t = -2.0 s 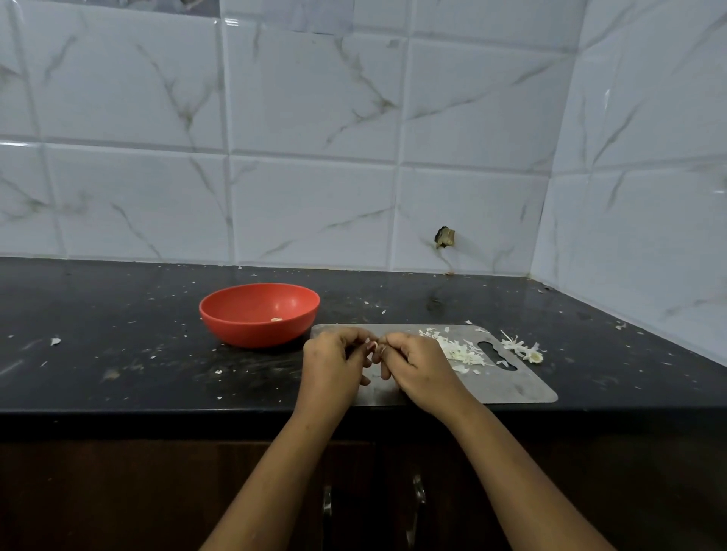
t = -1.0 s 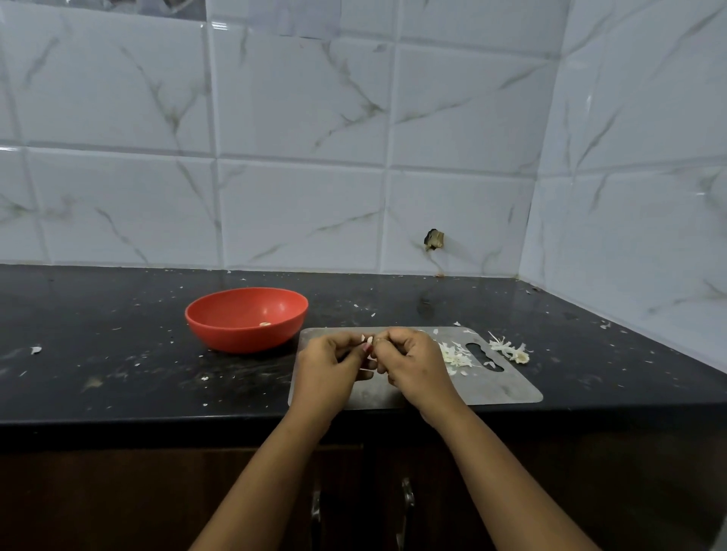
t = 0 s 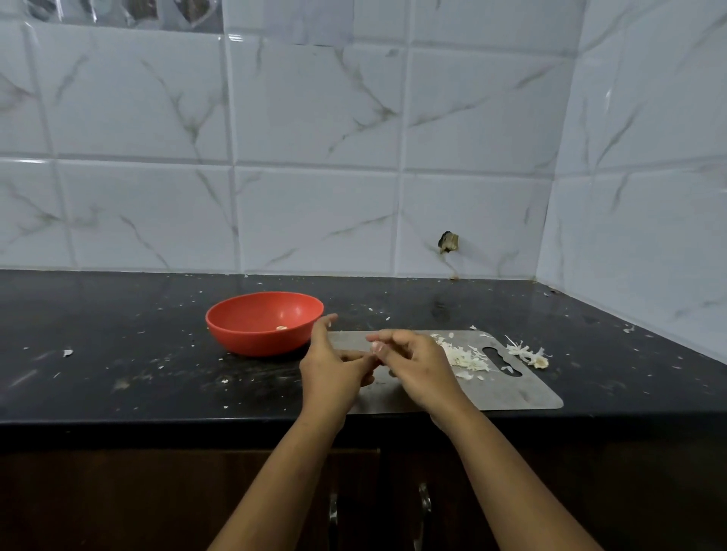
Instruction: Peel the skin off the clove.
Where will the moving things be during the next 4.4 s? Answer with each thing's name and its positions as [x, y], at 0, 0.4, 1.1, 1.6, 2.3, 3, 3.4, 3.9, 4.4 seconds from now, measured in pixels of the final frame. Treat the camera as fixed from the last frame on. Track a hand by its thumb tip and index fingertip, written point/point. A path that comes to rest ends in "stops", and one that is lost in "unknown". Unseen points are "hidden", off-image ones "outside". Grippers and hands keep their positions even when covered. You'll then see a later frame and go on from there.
small garlic clove: [374, 347] [365, 332] [312, 299] hidden hidden hidden hidden hidden hidden
pile of white garlic skins: [462, 357] [462, 357] [462, 357] [462, 357] [462, 357] [468, 336] [449, 348] [426, 345] [467, 330]
left hand: [376, 355]/[340, 313] [343, 343]/[335, 352] [310, 355]/[325, 345] [381, 369]/[345, 350] [429, 319]/[406, 311] [432, 293]/[421, 305] [402, 289]/[414, 307] [365, 292]/[382, 308] [390, 300]/[401, 314]
right hand: [376, 347]/[365, 339] [364, 326]/[361, 323] [316, 295]/[301, 296] [516, 334]/[518, 328] [466, 307]/[458, 309] [465, 315]/[460, 324] [428, 325]/[431, 321] [409, 332]/[429, 317] [458, 364]/[450, 363]

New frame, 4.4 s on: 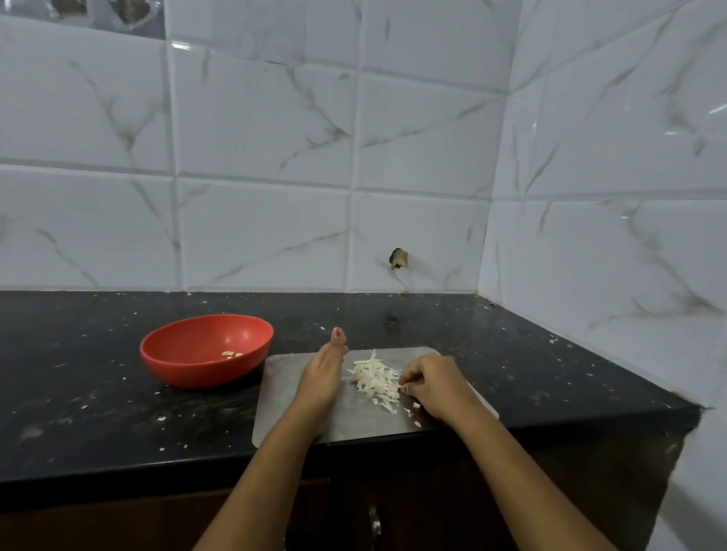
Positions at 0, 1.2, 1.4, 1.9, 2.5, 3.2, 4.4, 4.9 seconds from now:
small garlic clove: hidden [416, 375] [404, 372] [363, 370] [351, 368] [337, 366] hidden [342, 377]
left hand: [340, 326]/[352, 336] [383, 379]/[396, 377] [377, 378]/[397, 358] [356, 373]/[366, 365] [341, 374]/[350, 370] [328, 374]/[340, 364] [331, 377]/[334, 382] [337, 382]/[345, 372]
right hand: [407, 383]/[399, 382] [421, 372]/[414, 376] [413, 374]/[399, 371] [362, 370]/[358, 367] [351, 374]/[349, 384] [381, 363]/[385, 383] [346, 385]/[323, 379] [340, 377]/[342, 380]

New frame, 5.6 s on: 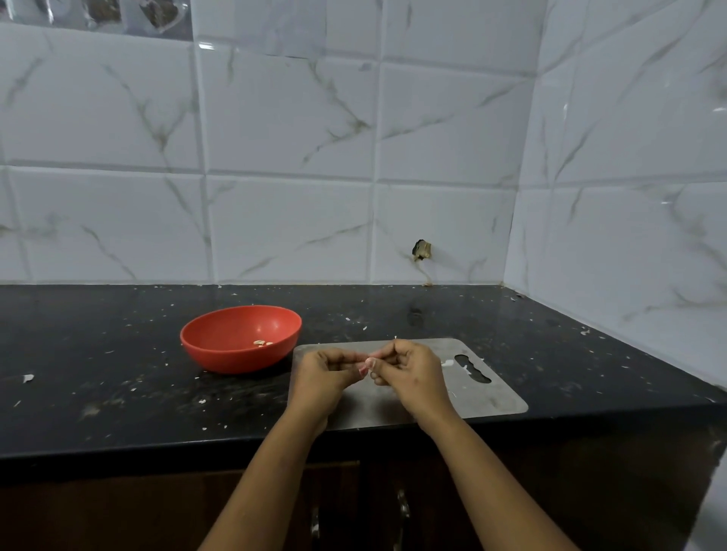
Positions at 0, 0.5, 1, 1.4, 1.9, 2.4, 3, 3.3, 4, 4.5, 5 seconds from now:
left hand: [367, 371]/[370, 358] [366, 373]/[370, 360] [368, 368]/[369, 361] [360, 360]/[363, 357] [359, 362]/[361, 361] [362, 367]/[362, 369] [358, 360]/[357, 367] [359, 360]/[355, 369] [365, 363]/[360, 374] [366, 361]/[363, 371] [365, 374]/[370, 371]
right hand: [369, 360]/[370, 359] [368, 358]/[370, 364] [368, 354]/[367, 361] [375, 350]/[373, 360] [368, 358]/[362, 355] [373, 363]/[370, 371] [363, 364]/[361, 367] [361, 363]/[363, 374] [367, 369]/[374, 389] [369, 363]/[368, 375] [417, 350]/[413, 361]

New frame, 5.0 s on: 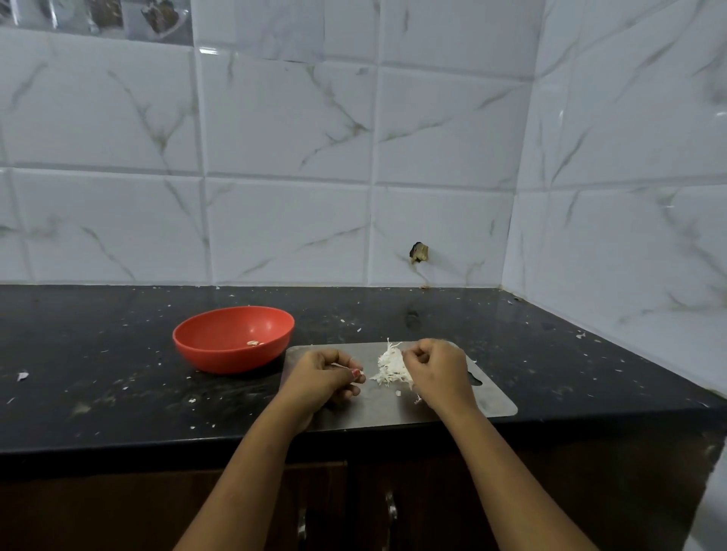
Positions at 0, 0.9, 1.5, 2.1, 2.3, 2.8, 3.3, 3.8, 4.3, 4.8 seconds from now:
small garlic clove: [359, 371] [356, 372] [360, 370] [273, 321] [263, 324] hidden hidden hidden hidden hidden
pile of white garlic skins: [393, 366] [393, 366] [393, 366] [393, 366] [393, 366] [393, 366] [370, 351] [389, 360] [381, 360] [402, 348]
left hand: [355, 375]/[360, 372] [356, 375]/[353, 374] [355, 370]/[337, 349] [285, 373]/[282, 371] [281, 368]/[282, 376] [317, 355]/[324, 350] [373, 333]/[368, 337] [398, 316]/[393, 345] [352, 305]/[377, 338] [366, 319]/[374, 350]
right hand: [407, 351]/[403, 362] [403, 358]/[393, 352] [363, 366]/[354, 364] [278, 319]/[275, 321] [271, 322]/[263, 326] [389, 327]/[391, 323] [383, 326]/[382, 333] [395, 346]/[401, 350] [354, 383]/[378, 338] [366, 347]/[369, 348]

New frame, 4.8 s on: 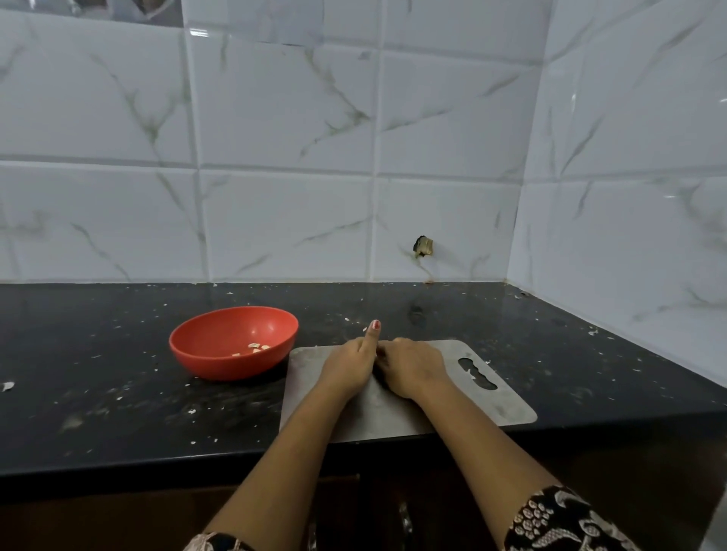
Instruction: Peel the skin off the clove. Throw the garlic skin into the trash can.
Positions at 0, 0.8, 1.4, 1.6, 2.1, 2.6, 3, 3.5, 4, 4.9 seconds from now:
pile of white garlic skins: [416, 360] [444, 339] [54, 523] outside outside outside outside outside hidden hidden
left hand: [374, 320]/[382, 352] [355, 314]/[385, 326] outside/[86, 443] outside outside outside outside outside [238, 382]/[292, 365] [286, 339]/[324, 340]
right hand: [374, 349]/[377, 350] [441, 318]/[440, 328] [118, 428]/[86, 464] outside outside outside outside outside [310, 367]/[297, 372] [382, 322]/[363, 333]

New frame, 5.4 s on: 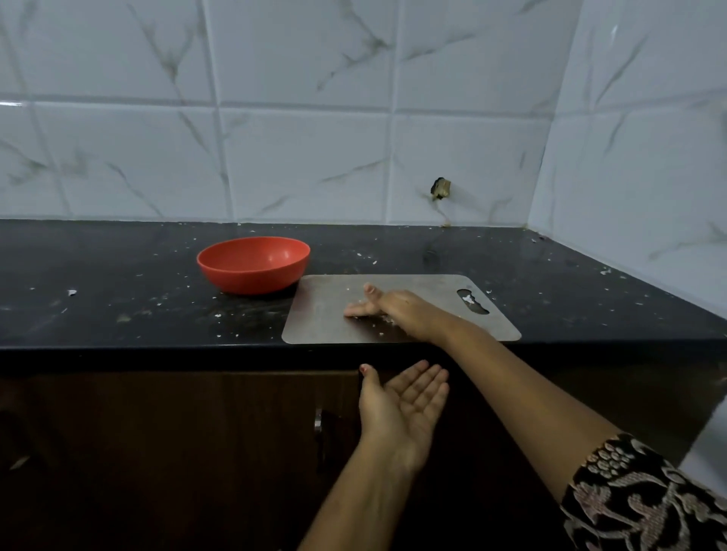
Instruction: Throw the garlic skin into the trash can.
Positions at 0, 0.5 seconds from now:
small garlic skin flakes: [384, 322] [389, 336]
left hand: [367, 358]/[432, 367] [398, 363]/[448, 371]
right hand: [365, 286]/[347, 315] [378, 277]/[356, 326]

